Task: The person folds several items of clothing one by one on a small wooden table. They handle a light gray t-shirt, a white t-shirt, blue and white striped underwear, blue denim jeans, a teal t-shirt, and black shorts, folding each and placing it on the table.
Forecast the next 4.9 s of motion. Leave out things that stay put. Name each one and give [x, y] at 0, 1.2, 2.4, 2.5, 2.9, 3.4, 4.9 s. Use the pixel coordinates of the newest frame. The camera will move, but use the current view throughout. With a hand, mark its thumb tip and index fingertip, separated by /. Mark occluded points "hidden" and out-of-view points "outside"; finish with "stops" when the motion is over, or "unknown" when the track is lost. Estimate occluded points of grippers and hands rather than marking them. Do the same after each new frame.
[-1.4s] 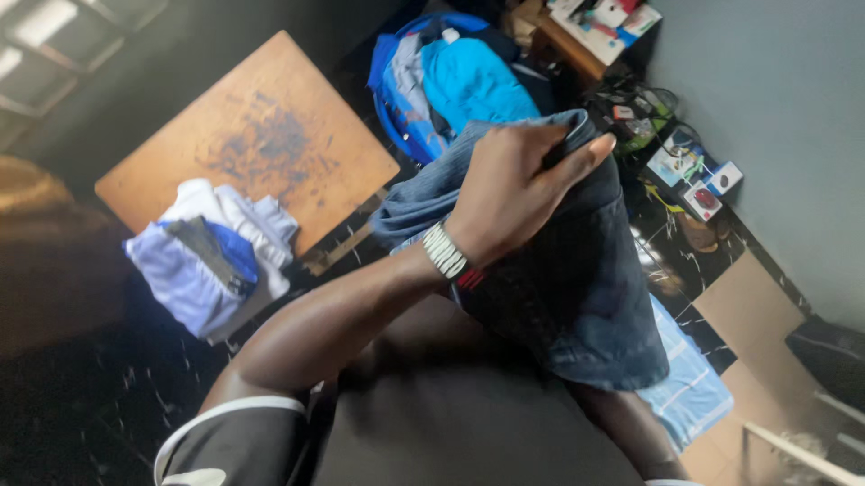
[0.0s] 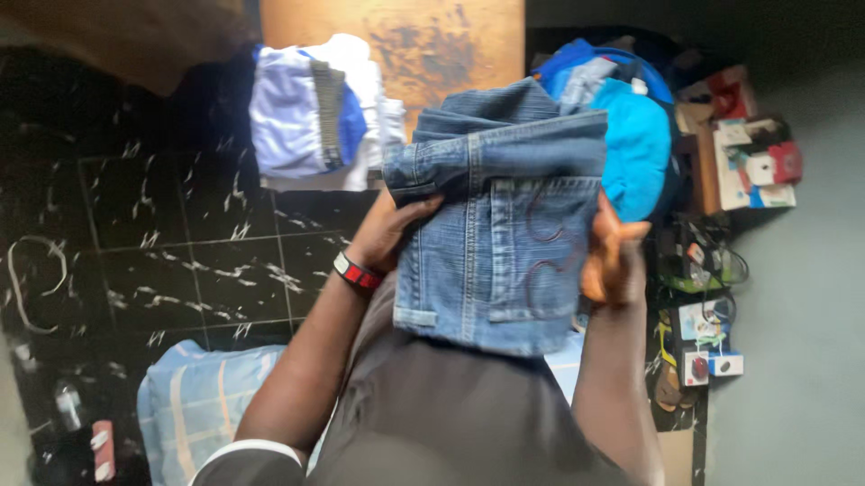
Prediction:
blue denim jeans: [497, 216] [335, 111] [333, 95] stops
teal t-shirt: [635, 149] [635, 149] [635, 149] [635, 149] [635, 149] [635, 149] [689, 145]
left hand: [435, 201]/[441, 175] [281, 82]/[244, 68] [333, 105]/[312, 71] [333, 105]/[311, 70] [353, 126]/[353, 111] [508, 179]/[508, 173] [631, 175]/[623, 163]
right hand: [621, 225]/[573, 175] [367, 88]/[381, 56] [330, 122]/[336, 79] [333, 126]/[338, 83] [452, 155]/[459, 141] [617, 223]/[616, 224] [769, 120]/[763, 122]

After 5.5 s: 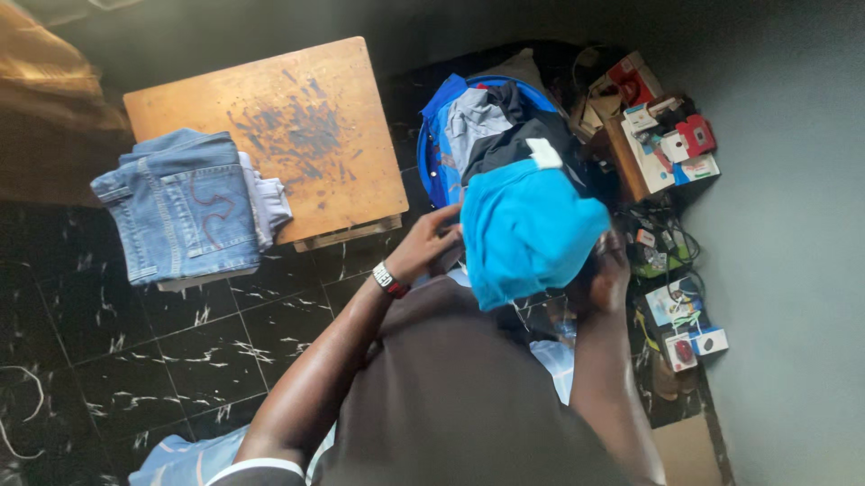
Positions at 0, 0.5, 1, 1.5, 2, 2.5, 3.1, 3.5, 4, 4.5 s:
teal t-shirt: [527, 232] [386, 287] [350, 327] [341, 319] [355, 289] [357, 309] [365, 321] [367, 314] [294, 326] [244, 343]
left hand: [463, 227]/[475, 213] [353, 349]/[347, 325] [264, 384]/[286, 365] [207, 383]/[207, 358] [271, 392]/[271, 353] [252, 406]/[271, 385] [263, 392]/[260, 367] [222, 367]/[225, 340] [139, 418]/[180, 342] [98, 448]/[149, 393]
right hand: [599, 228]/[588, 208] [398, 349]/[411, 314] [330, 369]/[325, 366] [344, 354]/[336, 339] [307, 364]/[322, 344] [302, 387]/[333, 337] [287, 422]/[278, 393] [302, 407]/[290, 387] outside/[176, 483] [291, 460]/[279, 405]

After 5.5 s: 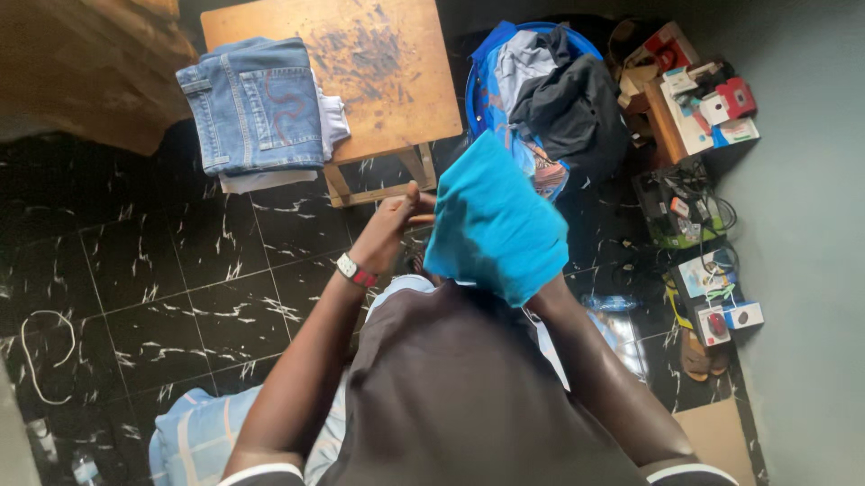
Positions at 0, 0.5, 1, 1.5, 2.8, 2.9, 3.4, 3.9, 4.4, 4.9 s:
teal t-shirt: [495, 223] [493, 215] [478, 226] [503, 229] [476, 183] [479, 186] [480, 200] [495, 136] [483, 127] [459, 143]
left hand: [420, 197]/[440, 205] [458, 195]/[459, 193] [463, 206]/[458, 201] [495, 172]/[477, 166] [411, 194]/[420, 191] [409, 196]/[414, 193] [414, 207]/[400, 206] [414, 169]/[422, 159] [431, 141]/[446, 132] [432, 106]/[453, 97]
right hand: [472, 243]/[471, 206] [478, 272]/[474, 230] [610, 246]/[590, 221] [470, 198]/[446, 189] [527, 203]/[525, 178] [530, 197]/[527, 172] [555, 161]/[534, 145] [534, 153]/[510, 137] [509, 147]/[477, 137] [571, 102]/[493, 126]

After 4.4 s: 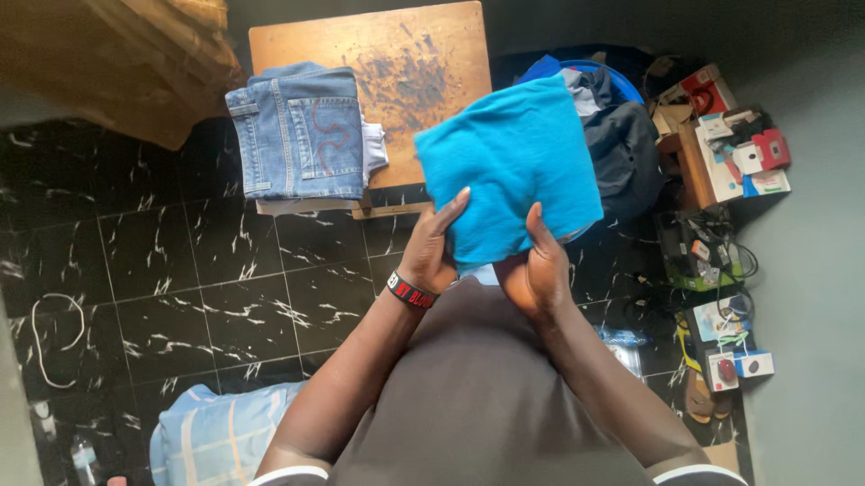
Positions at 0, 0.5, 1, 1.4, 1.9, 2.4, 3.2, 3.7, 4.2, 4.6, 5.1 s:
teal t-shirt: [510, 169] [490, 175] [532, 170] [521, 161] [469, 104] [445, 70] [451, 42] stops
black shorts: [622, 149] [622, 149] [622, 149] [622, 149] [622, 149] [622, 149] [622, 149] [622, 149] [622, 149] [619, 130] [688, 54]
left hand: [461, 193]/[474, 179] [465, 162]/[486, 149] [490, 158]/[493, 151] [483, 156]/[481, 149] [443, 103]/[432, 97] [420, 75]/[409, 67] [434, 75]/[427, 58] [515, 81]/[520, 77] [582, 92]/[583, 89] [595, 116]/[593, 117] [638, 54]/[648, 57]
right hand: [538, 206]/[506, 188] [605, 166]/[521, 174] [578, 151]/[573, 141] [566, 144]/[552, 139] [507, 83]/[501, 81] [478, 44]/[479, 46] [469, 52]/[474, 49] [605, 133]/[609, 131] [631, 132]/[641, 114] [645, 128]/[649, 132] [667, 90]/[667, 83]

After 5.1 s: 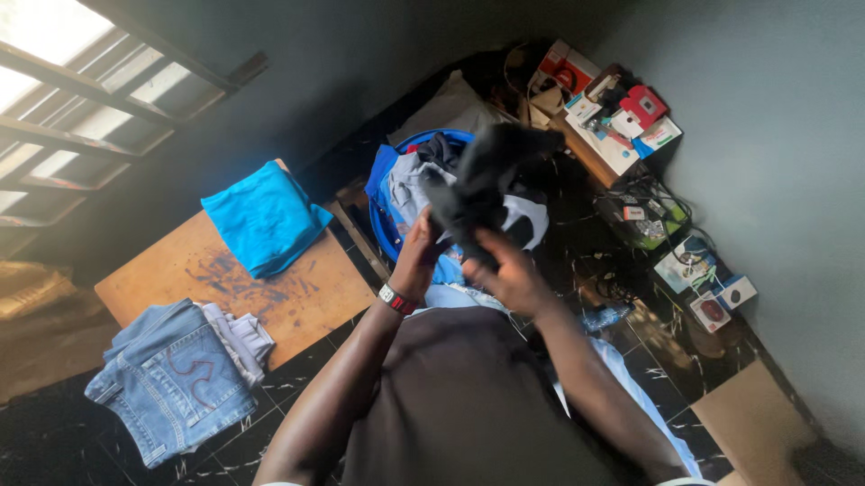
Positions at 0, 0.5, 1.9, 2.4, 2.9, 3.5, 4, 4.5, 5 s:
black shorts: [484, 182] [411, 273] [375, 352] [369, 353] [376, 391] [396, 358] [394, 367] [375, 423] [411, 398]
left hand: [429, 225]/[446, 207] [387, 300]/[402, 258] [312, 378]/[305, 351] [271, 357]/[271, 338] [254, 408]/[262, 388] [328, 353]/[335, 356] [373, 399]/[370, 409] outside/[344, 455] [335, 438]/[319, 408]
right hand: [471, 263]/[476, 230] [415, 320]/[430, 296] [444, 396]/[450, 351] [473, 403]/[467, 364] [493, 431]/[499, 408] [462, 389]/[475, 380] [375, 440]/[376, 406] [368, 437]/[388, 418] [414, 440]/[426, 441]

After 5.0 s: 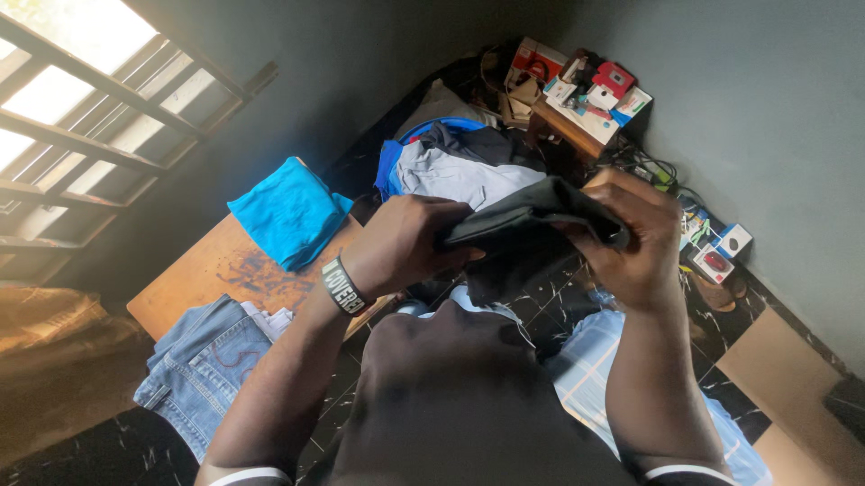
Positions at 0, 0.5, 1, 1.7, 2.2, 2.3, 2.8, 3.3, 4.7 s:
black shorts: [527, 229] [494, 226] [429, 264] [486, 237] [516, 230] [515, 235] [516, 226] [507, 230] [528, 180]
left hand: [473, 253]/[454, 234] [460, 194]/[487, 161] [428, 210]/[505, 228] [471, 169]/[498, 173] [474, 234]/[486, 247] [475, 232]/[478, 249] [465, 222]/[451, 233] [491, 245]/[478, 186] [474, 208]/[479, 208]
right hand: [553, 216]/[566, 210] [540, 235]/[553, 224] [493, 282]/[510, 186] [546, 301]/[526, 274] [555, 236]/[540, 215] [557, 230]/[545, 218] [559, 222]/[582, 185] [531, 259]/[550, 231] [551, 203]/[523, 185]

